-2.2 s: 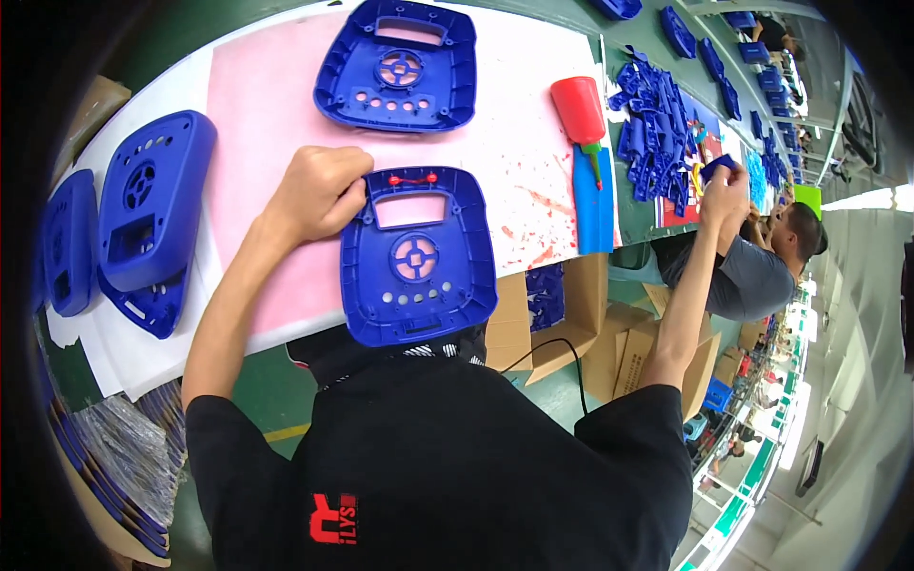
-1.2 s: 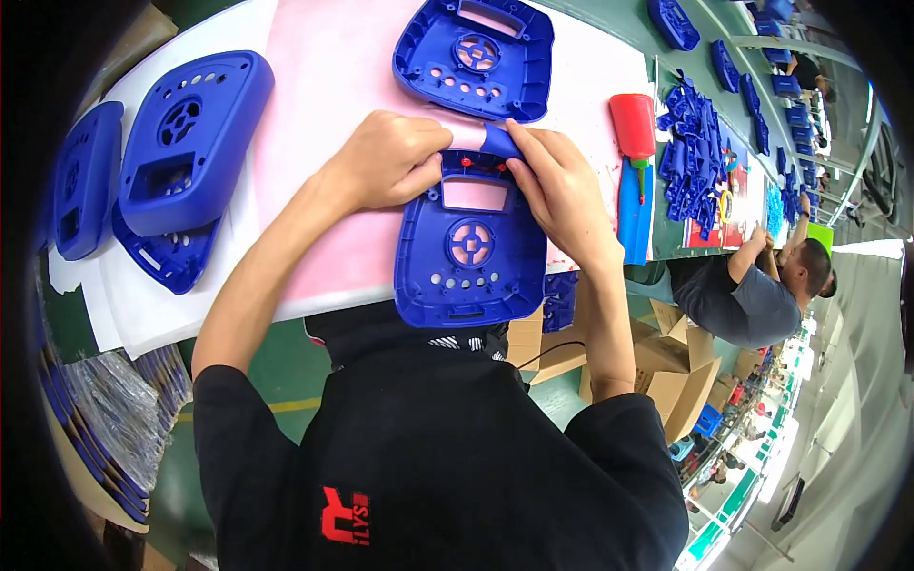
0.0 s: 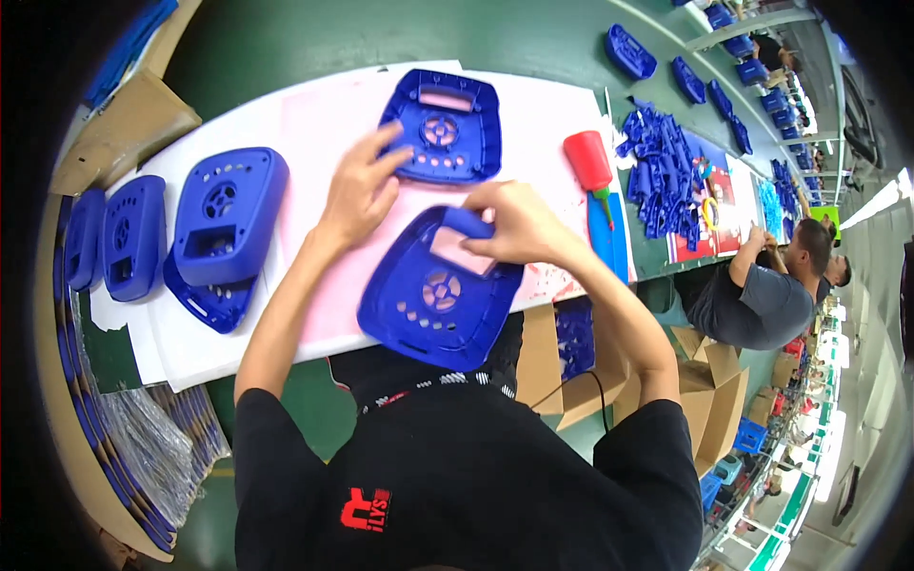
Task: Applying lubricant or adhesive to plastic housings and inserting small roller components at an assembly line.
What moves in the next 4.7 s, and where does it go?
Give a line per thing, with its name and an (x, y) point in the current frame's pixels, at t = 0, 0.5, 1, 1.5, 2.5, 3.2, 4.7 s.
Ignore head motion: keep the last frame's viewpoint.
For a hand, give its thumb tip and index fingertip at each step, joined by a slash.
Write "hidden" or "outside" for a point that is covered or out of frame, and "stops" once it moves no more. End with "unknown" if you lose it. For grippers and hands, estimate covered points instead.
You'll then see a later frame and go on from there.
blue plastic housing: (440, 290) (527, 32) stops
blue plastic housing: (440, 130) (443, 161) (454, 224) (460, 237) (466, 251) stops
red squeeze bottle with green nozzle: (587, 161) (587, 161) (587, 161) (587, 159) (553, 191) (564, 206) (577, 143)
left hand: (393, 185)/(408, 154) (391, 205)/(399, 198) (373, 175)/(383, 156) (402, 198)/(406, 172) (415, 216)/(430, 183) (413, 212)/(426, 184) (407, 211)/(419, 185)
right hand: (473, 233)/(471, 207) (536, 110)/(540, 111) (518, 238)/(523, 224) (569, 156)/(600, 154) (567, 186)/(565, 168) (562, 202)/(597, 193) (645, 179)/(663, 184)

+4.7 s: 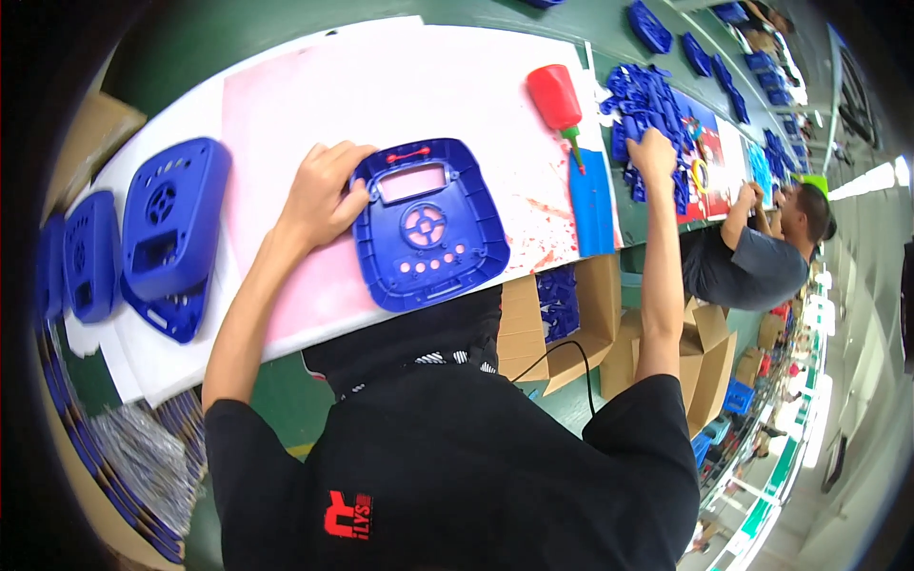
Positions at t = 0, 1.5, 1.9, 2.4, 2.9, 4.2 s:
blue plastic housing: (426, 224) (412, 182) outside stops
blue plastic housing: (169, 310) (169, 310) (169, 310) (169, 310) (288, 280) (417, 262)
blue plastic housing: (171, 214) (171, 214) (171, 214) (187, 225) (321, 167) (417, 109)
left hand: (360, 185)/(372, 155) (321, 135)/(338, 115) (347, 135)/(352, 132) (355, 146)/(357, 151) (322, 131)/(329, 128) (372, 211)/(385, 185)
right hand: (627, 139)/(647, 143) (451, 112)/(451, 90) (300, 107)/(301, 84) (205, 297)/(187, 267) (401, 228)/(403, 213) (534, 106)/(577, 68)

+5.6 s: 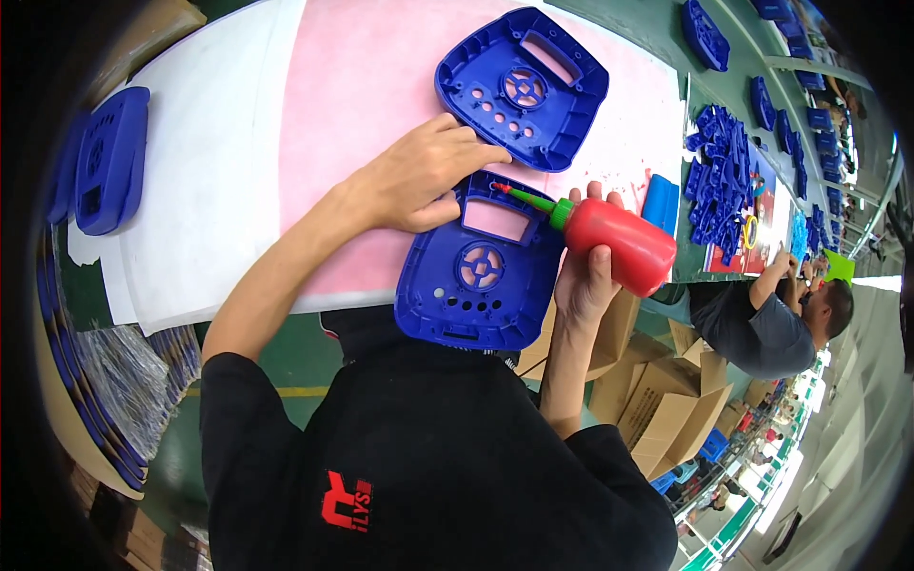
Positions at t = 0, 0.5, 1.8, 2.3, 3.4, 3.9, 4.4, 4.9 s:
blue plastic housing: (478, 264) (480, 265) (483, 265) (485, 266) (501, 266) (495, 266) (501, 273) (578, 101)
red squeeze bottle with green nozzle: (618, 244) (642, 269) (661, 141) (648, 136) stops
small blue handle insert: hidden hidden hidden hidden (543, 196) (492, 189) (490, 192) (636, 98)
left hand: (447, 196)/(502, 153) (443, 197)/(500, 155) (426, 193)/(484, 153) (429, 193)/(480, 158) (441, 196)/(505, 138) (441, 201)/(508, 142) (449, 198)/(510, 152) (415, 109)/(444, 73)
right hand: (600, 248)/(613, 195) (615, 268)/(652, 224) (646, 139)/(666, 138) (685, 145)/(699, 160) (546, 218)/(564, 190) (506, 212)/(514, 180) (517, 224)/(513, 178) (627, 113)/(633, 97)

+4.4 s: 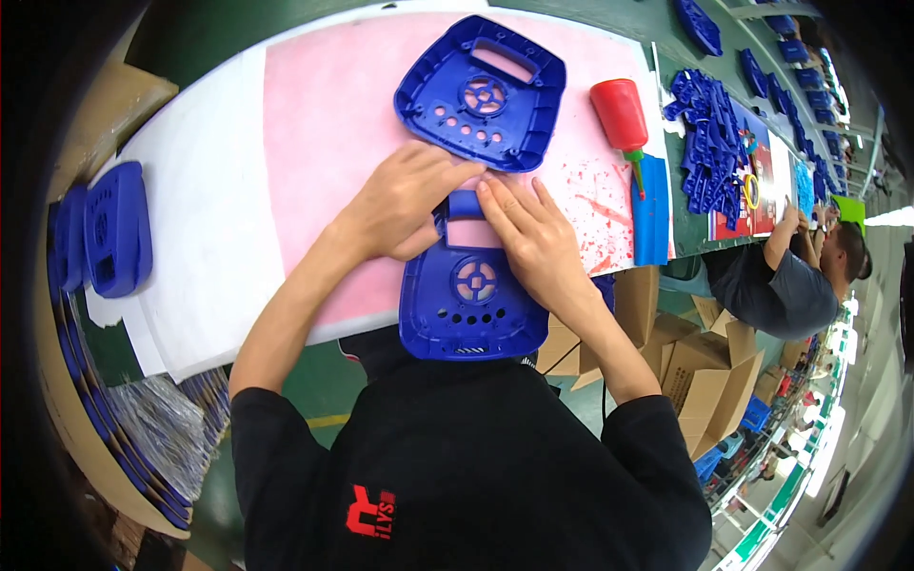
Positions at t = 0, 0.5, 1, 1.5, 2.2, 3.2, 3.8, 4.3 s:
blue plastic housing: (474, 280) (506, 102) outside stops
blue plastic housing: (483, 96) (480, 109) (477, 122) (470, 190) (475, 230) (472, 232) (471, 233) hidden
red squeeze bottle with green nozzle: (618, 116) (618, 116) (618, 116) (607, 111) (588, 143) (608, 179) (593, 179) (600, 182)
small blue handle insert: (467, 204) (585, 81) hidden hidden hidden hidden hidden hidden
left hand: (430, 218)/(475, 163) (382, 142)/(401, 102) (377, 140)/(387, 98) (419, 158)/(421, 93) (415, 165)/(431, 145) stops
right hand: (500, 229)/(486, 187) (579, 98)/(585, 81) (507, 146)/(530, 96) (600, 119)/(633, 109) (582, 148)/(586, 116) (578, 175)/(620, 150) (562, 176)/(603, 149) (566, 174)/(604, 152)

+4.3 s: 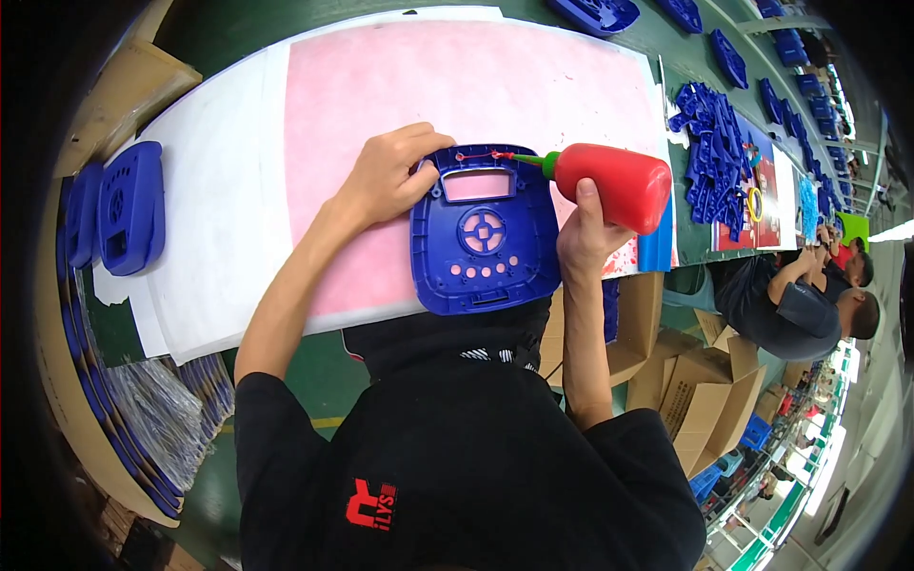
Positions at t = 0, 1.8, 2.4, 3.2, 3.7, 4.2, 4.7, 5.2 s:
blue plastic housing: hidden (484, 230) (485, 230) (477, 231) (469, 229) (493, 235) outside outside
blue plastic housing: (130, 206) (130, 206) (130, 206) (130, 206) (130, 206) (130, 206) (136, 199) (339, 157)
blue plastic housing: hidden hidden hidden hidden hidden (154, 251) (248, 242) (356, 240)
red squeeze bottle with green nozzle: (611, 184) (618, 141) stops
small blue handle insert: hidden (696, 158) (690, 130) (495, 146) (456, 156) (471, 163) hidden hidden
right hand: (579, 177)/(617, 158) (692, 150)/(694, 157) (688, 163)/(668, 123) (511, 163)/(513, 132) (493, 173)/(484, 137) (478, 170)/(468, 123) (580, 114)/(574, 126) (478, 296)/(476, 222)

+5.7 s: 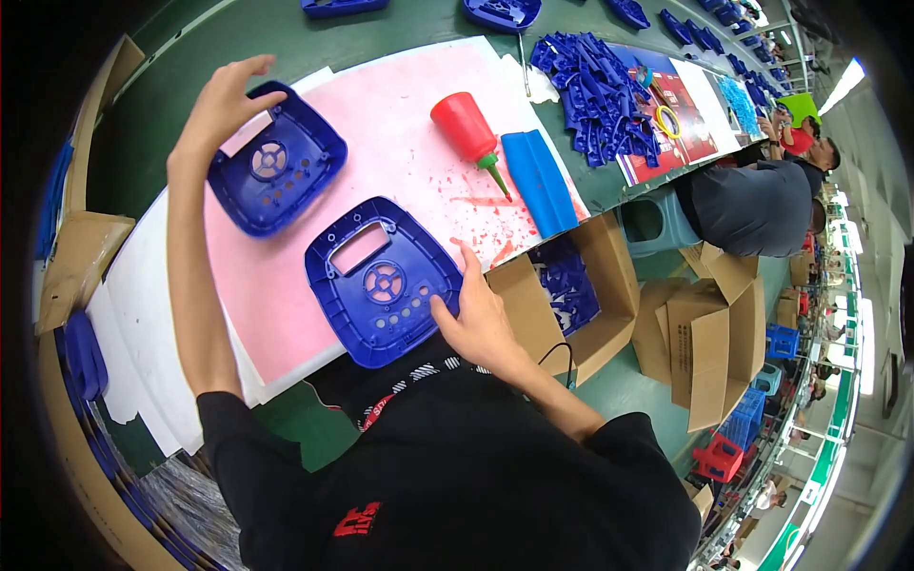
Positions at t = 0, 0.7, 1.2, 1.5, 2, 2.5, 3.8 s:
blue plastic housing: (274, 160) (251, 152) stops
blue plastic housing: (384, 281) (412, 287) (440, 274) (436, 271) (435, 271) (435, 274) (411, 283)
red squeeze bottle with green nozzle: (463, 127) (475, 119) (471, 184) (464, 188) (453, 194) (479, 198) (501, 113)
left hand: (274, 100)/(268, 71) (338, 251)/(339, 232) (335, 248)/(325, 256) (337, 249)/(328, 253) (335, 246)/(326, 253) (333, 247)/(325, 256) (322, 251)/(315, 255)
right hand: (438, 296)/(460, 251) (459, 138)/(500, 120) (477, 185)/(480, 145) unknown

